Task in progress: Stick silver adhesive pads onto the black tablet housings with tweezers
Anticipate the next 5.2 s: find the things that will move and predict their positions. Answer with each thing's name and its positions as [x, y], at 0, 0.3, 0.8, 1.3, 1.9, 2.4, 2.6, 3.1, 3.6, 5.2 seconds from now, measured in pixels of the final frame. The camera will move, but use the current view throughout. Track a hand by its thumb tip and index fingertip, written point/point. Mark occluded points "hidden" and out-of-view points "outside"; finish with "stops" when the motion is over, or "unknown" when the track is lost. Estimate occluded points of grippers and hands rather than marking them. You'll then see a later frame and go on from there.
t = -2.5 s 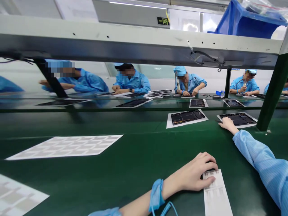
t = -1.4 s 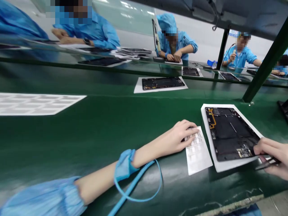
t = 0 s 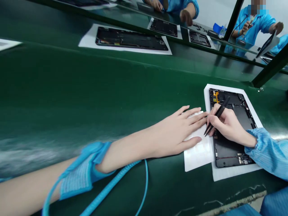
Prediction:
black tweezers: [217, 116] [217, 116] [216, 115] [223, 112] [275, 151] [267, 162] [267, 162] [266, 172] [267, 172] [263, 172]
small white sheet of silver adhesive pads: [198, 143] [197, 133] stops
silver adhesive pad: hidden hidden [206, 140] [215, 136] [224, 147] [231, 155] [232, 156] [228, 159] [230, 162] [225, 162]
right hand: [206, 119]/[211, 122] [205, 120]/[210, 122] [202, 114]/[210, 119] [212, 104]/[218, 121] [268, 144]/[264, 158] [251, 152]/[252, 161] [252, 153]/[253, 162] [244, 157]/[253, 172] [246, 157]/[254, 174] [242, 157]/[251, 177]

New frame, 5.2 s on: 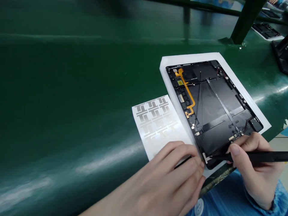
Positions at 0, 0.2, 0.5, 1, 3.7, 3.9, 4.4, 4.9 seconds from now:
black tweezers: [252, 157] [253, 155] [257, 149] [259, 126] [253, 158] [253, 158] [253, 157] [254, 154]
silver adhesive pad: [206, 158] [207, 158] [212, 159] [227, 142] [207, 157] [205, 159] [206, 157] [208, 157]
right hand: [226, 146]/[239, 166] [229, 144]/[240, 164] [231, 140]/[243, 158] [250, 121]/[252, 126] [229, 146]/[241, 167] [226, 149]/[239, 169] [228, 144]/[242, 166] [230, 144]/[240, 165]

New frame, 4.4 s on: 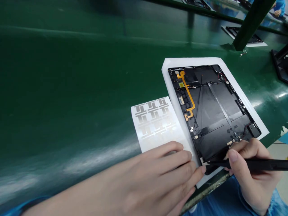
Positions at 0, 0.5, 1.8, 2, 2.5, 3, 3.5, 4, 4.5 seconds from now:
black tweezers: [251, 164] [252, 161] [252, 160] [249, 160] [249, 161] [251, 171] [250, 160] [247, 159] [255, 151]
left hand: [199, 185]/[201, 177] [199, 180]/[196, 185] [188, 165]/[204, 164] [182, 165]/[200, 167] [184, 164]/[200, 166] [192, 171]/[201, 169] [197, 186]/[201, 178] [197, 179]/[200, 180] [195, 172]/[203, 166]
right hand: [226, 150]/[240, 173] [229, 149]/[238, 171] [225, 152]/[235, 173] [221, 150]/[233, 173] [221, 152]/[231, 173] [218, 167]/[228, 176] [232, 173]/[233, 166] [220, 166]/[225, 164] [234, 154]/[236, 159]

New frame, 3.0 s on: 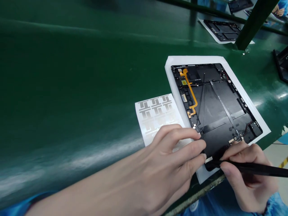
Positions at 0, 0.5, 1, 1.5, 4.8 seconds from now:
black tablet housing on white liner: [224, 31] [224, 31] [224, 31] [224, 31] [175, 24]
black tweezers: [252, 168] [252, 157] [249, 156] [256, 148] hidden
left hand: [194, 166]/[202, 165] [199, 180]/[203, 175] [199, 174]/[201, 176] [197, 167]/[205, 163] [139, 13]/[129, 8]
right hand: [219, 163]/[229, 172] [234, 169]/[234, 163] [222, 162]/[227, 161] [236, 151]/[238, 156] unknown

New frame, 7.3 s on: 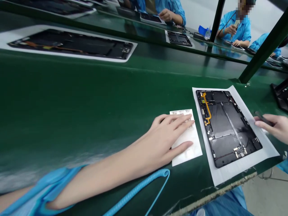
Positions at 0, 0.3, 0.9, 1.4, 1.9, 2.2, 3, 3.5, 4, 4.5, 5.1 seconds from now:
black tweezers: [264, 119] [233, 120] [200, 115] [199, 116] [202, 114] [250, 148] [255, 163] [254, 163] [253, 160] [251, 157] [253, 156]
silver adhesive pad: hidden hidden hidden hidden [189, 142] [218, 152] [217, 159] [218, 158] [218, 157] [216, 154] [216, 154]
left hand: [191, 143]/[196, 124] [195, 151]/[195, 126] [194, 148]/[195, 122] [196, 146]/[194, 121] [195, 148]/[197, 119] [200, 149]/[204, 144] [208, 163]/[213, 170] [209, 165]/[215, 169] [206, 161]/[220, 164] [205, 163]/[217, 169] [199, 157]/[216, 156]
right hand: [251, 123]/[254, 126] [225, 96]/[220, 128] [187, 119]/[194, 124] [189, 121]/[193, 126] [183, 119]/[196, 125] [236, 147]/[243, 151] [232, 152]/[239, 164] [233, 152]/[238, 167] [234, 154]/[238, 163] [226, 150]/[232, 165] [231, 151]/[236, 163]

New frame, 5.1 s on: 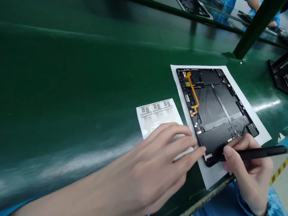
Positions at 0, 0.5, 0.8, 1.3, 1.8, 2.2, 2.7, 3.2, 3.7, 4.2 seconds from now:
black tweezers: [250, 154] [245, 153] [250, 167] [252, 165] [247, 150] [243, 149] [247, 146] [260, 138] [247, 145] [244, 145]
left hand: [181, 160]/[204, 157] [186, 157]/[204, 155] [188, 159]/[205, 154] [189, 160]/[204, 155] [188, 163]/[202, 166] [191, 166]/[202, 166] [194, 168]/[206, 161] [192, 167]/[206, 160] [196, 166]/[207, 162] [197, 169]/[207, 159]
right hand: [222, 148]/[229, 163] [219, 146]/[225, 164] [216, 157]/[223, 173] [216, 158]/[221, 170] [223, 156]/[226, 156] [215, 155]/[219, 154] [224, 149]/[227, 153] [234, 138]/[234, 145] [222, 147]/[223, 152] [220, 146]/[223, 153]

